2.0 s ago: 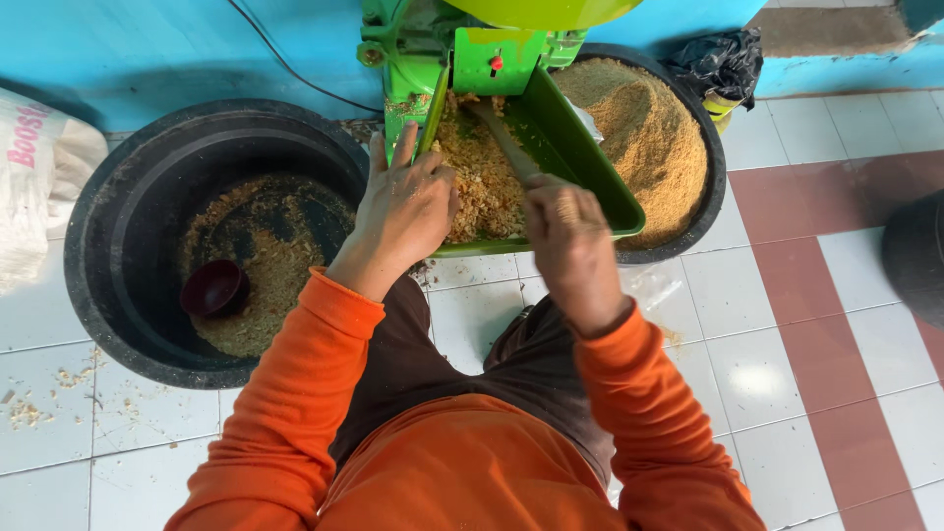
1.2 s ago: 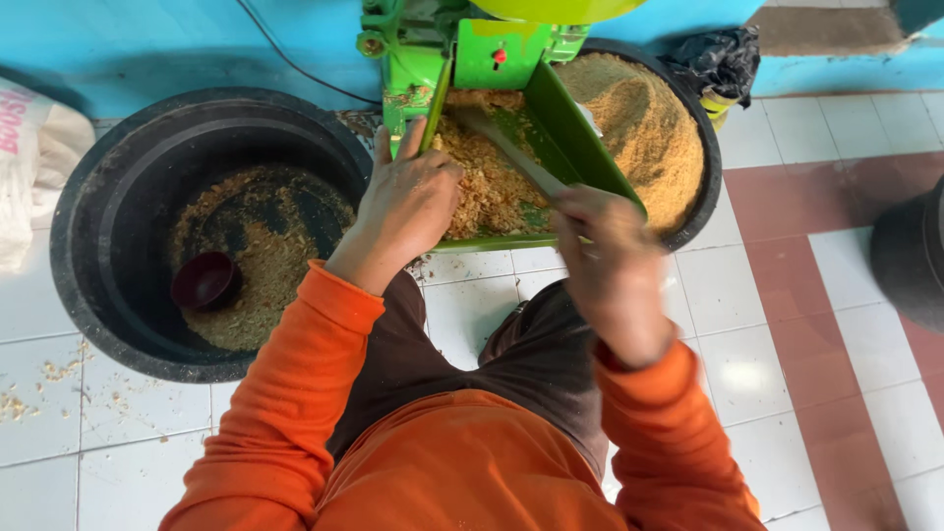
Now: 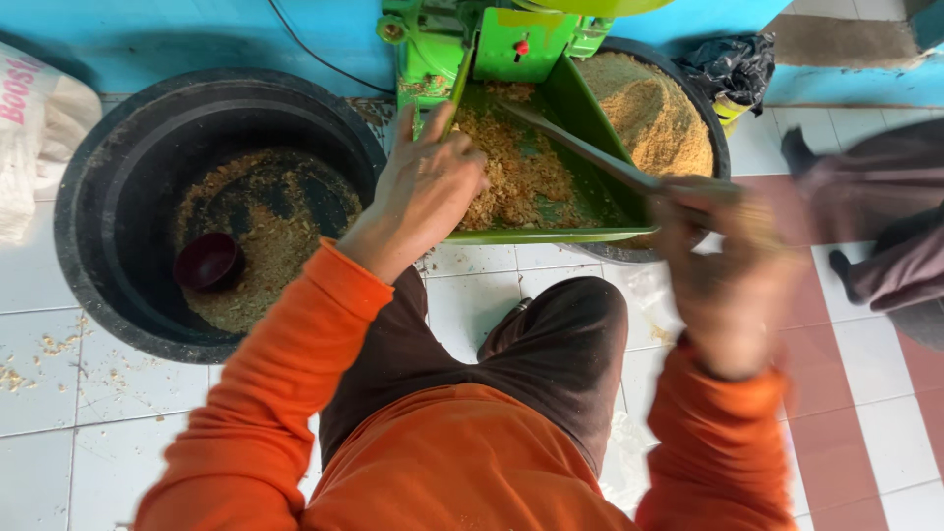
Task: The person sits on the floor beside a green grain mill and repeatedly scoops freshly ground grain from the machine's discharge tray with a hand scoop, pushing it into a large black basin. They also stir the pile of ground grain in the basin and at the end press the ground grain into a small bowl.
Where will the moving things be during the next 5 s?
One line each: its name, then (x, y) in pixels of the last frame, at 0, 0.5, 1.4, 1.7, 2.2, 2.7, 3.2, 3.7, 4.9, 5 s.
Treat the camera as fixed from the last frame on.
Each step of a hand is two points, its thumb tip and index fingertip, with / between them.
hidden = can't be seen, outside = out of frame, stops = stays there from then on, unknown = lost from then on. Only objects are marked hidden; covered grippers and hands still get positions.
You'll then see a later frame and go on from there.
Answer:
wooden spatula: (597, 156) (705, 208) (540, 143) (614, 181) (573, 171) (563, 177) (551, 166) (537, 164) (672, 177) (694, 182)
left hand: (478, 184)/(469, 171) (485, 130)/(475, 131) (446, 168)/(439, 177) (451, 130)/(440, 143) (471, 111)/(456, 123) (452, 135)/(457, 133) (470, 195)/(466, 179) (464, 193)/(467, 181) (457, 157)/(445, 154) (465, 133)/(448, 134)
right hand: (665, 204)/(678, 206) (819, 272)/(850, 271) (556, 187)/(564, 183) (662, 221)/(679, 227) (608, 210)/(622, 209) (609, 217)/(622, 214) (568, 207)/(582, 207) (562, 216)/(572, 211) (801, 237)/(833, 234) (846, 250)/(871, 252)

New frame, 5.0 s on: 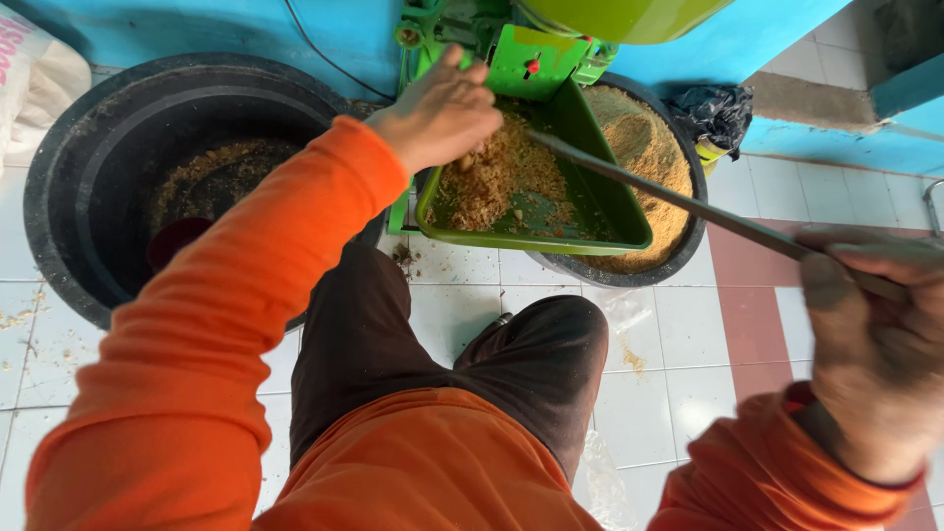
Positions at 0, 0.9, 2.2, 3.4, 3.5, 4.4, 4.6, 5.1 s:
wooden spatula: (686, 204) (676, 254) (662, 256) (557, 194) (546, 166) (548, 175) (543, 167) (559, 177)
left hand: (468, 141)/(452, 139) (486, 101)/(484, 107) (483, 109)/(475, 113) (166, 474)/(149, 500) (183, 481)/(170, 507) (494, 211)/(491, 210) (502, 205)/(490, 206) (466, 119)/(455, 131)
right hand: (819, 276)/(841, 279) (768, 313)/(798, 317) (722, 318)/(744, 322) (603, 253)/(612, 241) (572, 222)/(582, 219) (573, 231)/(581, 227) (571, 216)/(579, 212) (581, 238)/(593, 235)

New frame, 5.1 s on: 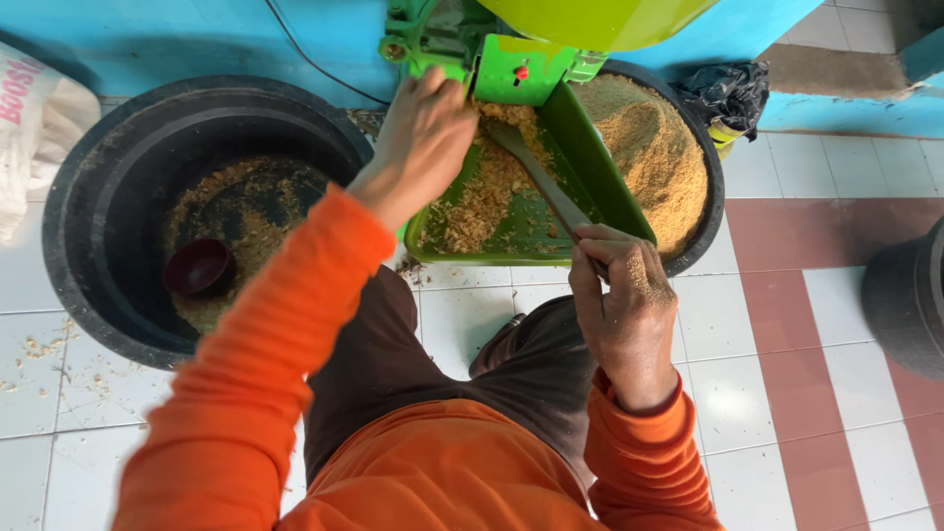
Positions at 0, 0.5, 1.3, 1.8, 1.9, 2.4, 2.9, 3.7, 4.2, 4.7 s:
wooden spatula: (552, 192) (572, 209) (582, 205) (562, 169) (554, 161) (541, 195) (524, 166) (582, 184) (594, 185) (510, 65)
left hand: (458, 131)/(447, 144) (478, 121)/(473, 130) (405, 165)/(392, 158) (228, 480)/(216, 488) (238, 481)/(227, 488) (260, 417)/(247, 415) (245, 348)/(232, 333) (475, 229)/(473, 230) (564, 187)/(550, 174) (527, 107)/(504, 112)
right hand: (579, 252)/(590, 251) (588, 261)/(602, 260) (609, 239)/(623, 240) (605, 215)/(615, 215) (585, 208)/(595, 207) (570, 253)/(577, 254) (538, 218)/(545, 214) (620, 222)/(635, 217) (643, 218)/(683, 197) (530, 235)/(515, 253)

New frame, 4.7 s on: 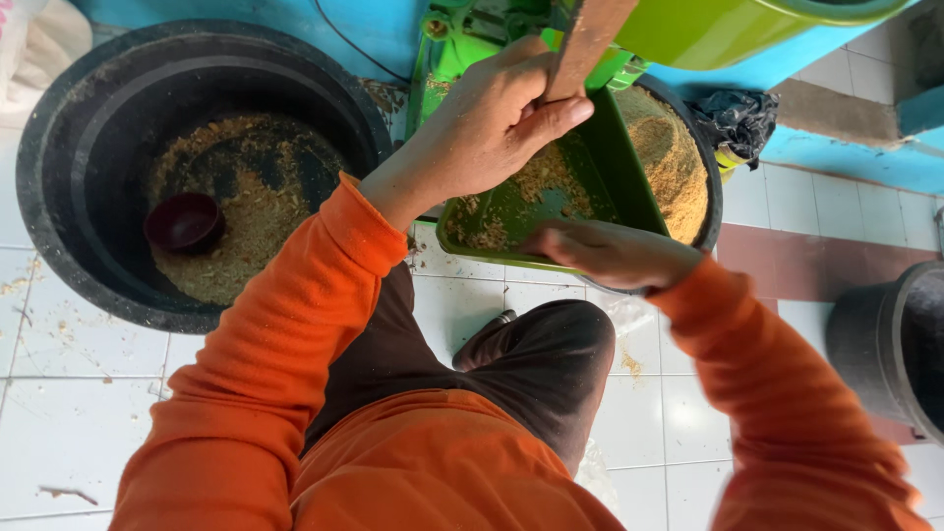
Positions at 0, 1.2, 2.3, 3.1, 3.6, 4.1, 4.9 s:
wooden spatula: (572, 66) (566, 75) (500, 108) (451, 81) (463, 96) (489, 95) (533, 104)
left hand: (583, 113)/(555, 113) (568, 118)/(545, 110) (538, 127)/(528, 121) (493, 96)/(480, 79) (504, 106)/(495, 95) (521, 119)/(507, 106) (546, 132)/(527, 114)
right hand: (552, 239)/(530, 255) (561, 222)/(526, 202) (545, 193)/(543, 176) (540, 246)/(518, 213) (498, 181)/(490, 142) (511, 152)/(518, 117) (522, 127)/(522, 118)

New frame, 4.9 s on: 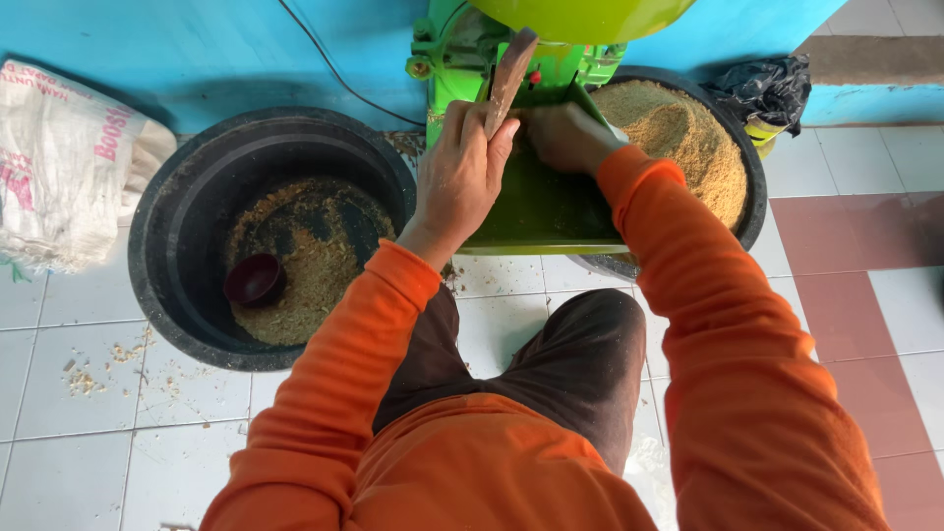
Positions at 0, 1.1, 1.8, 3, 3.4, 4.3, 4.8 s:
wooden spatula: (499, 106) (574, 157) (618, 188) (611, 177) (564, 182) (558, 180) (586, 166)
left hand: (515, 128)/(496, 117) (534, 218)/(505, 224) (547, 228)/(510, 227) (533, 222)/(526, 209) (538, 225)/(525, 220) stops
right hand: (515, 135)/(515, 128) (588, 198)/(625, 192) (661, 220)/(692, 221) (639, 200)/(664, 198) (598, 209)/(622, 208) (600, 221)/(622, 214) (611, 208)/(628, 202)

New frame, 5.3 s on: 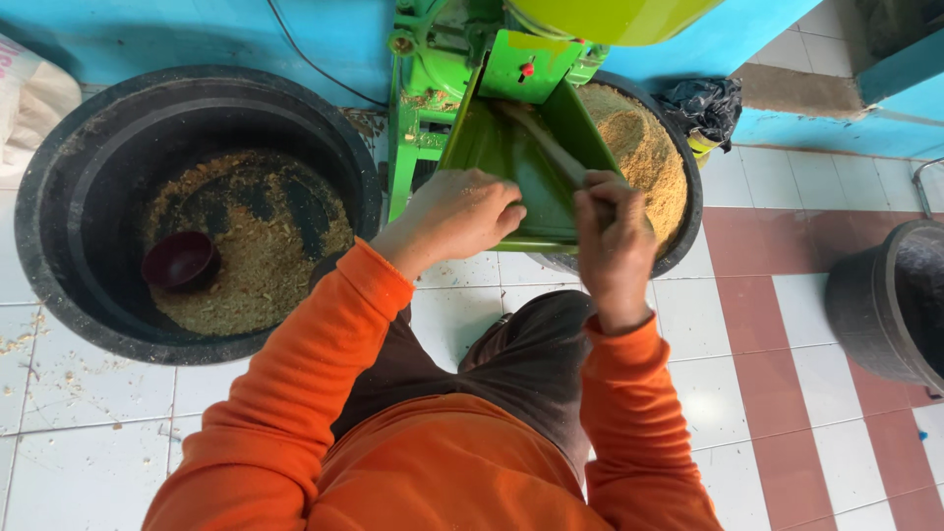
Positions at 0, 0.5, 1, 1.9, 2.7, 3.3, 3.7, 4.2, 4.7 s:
wooden spatula: (563, 159) (587, 170) (605, 199) (558, 153) (580, 173) (580, 179) (605, 199) hidden hidden
left hand: (518, 212)/(499, 213) (515, 221)/(476, 231) (521, 250)/(494, 224) (512, 254)/(486, 222) (518, 261)/(502, 212) (519, 258)/(500, 214) (517, 264)/(508, 213) (348, 270)/(315, 227) (176, 261)/(158, 261)
right hand: (592, 209)/(609, 204) (621, 205)/(639, 202) (641, 221)/(660, 218) (577, 197)/(587, 189) (603, 213)/(611, 207) (633, 216)/(642, 212) (688, 246)/(699, 249) (836, 309)/(848, 315) (472, 236)/(470, 218)

